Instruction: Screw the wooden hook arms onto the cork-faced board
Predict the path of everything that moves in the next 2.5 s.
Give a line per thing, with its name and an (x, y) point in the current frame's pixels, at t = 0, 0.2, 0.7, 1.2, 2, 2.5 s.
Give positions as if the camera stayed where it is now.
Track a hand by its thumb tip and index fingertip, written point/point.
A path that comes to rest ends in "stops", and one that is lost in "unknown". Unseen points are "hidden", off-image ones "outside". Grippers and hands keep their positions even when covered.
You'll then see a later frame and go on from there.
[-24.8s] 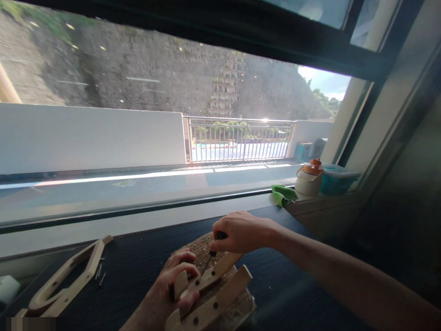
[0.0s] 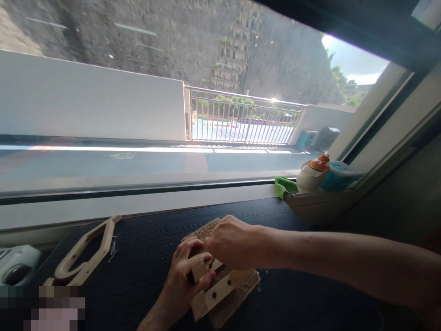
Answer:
black-handled screwdriver: hidden hidden (217, 253) (255, 254) (267, 246) (264, 246)
left hand: (210, 269)/(212, 258) (209, 269)/(211, 259) (210, 270)/(213, 258) (207, 270)/(210, 251) (192, 273)/(187, 252) unknown
right hand: (217, 255)/(218, 259) (214, 259)/(218, 258) (217, 255)/(221, 252) (254, 263)/(249, 252) (262, 246)/(253, 248) (261, 250)/(254, 248)

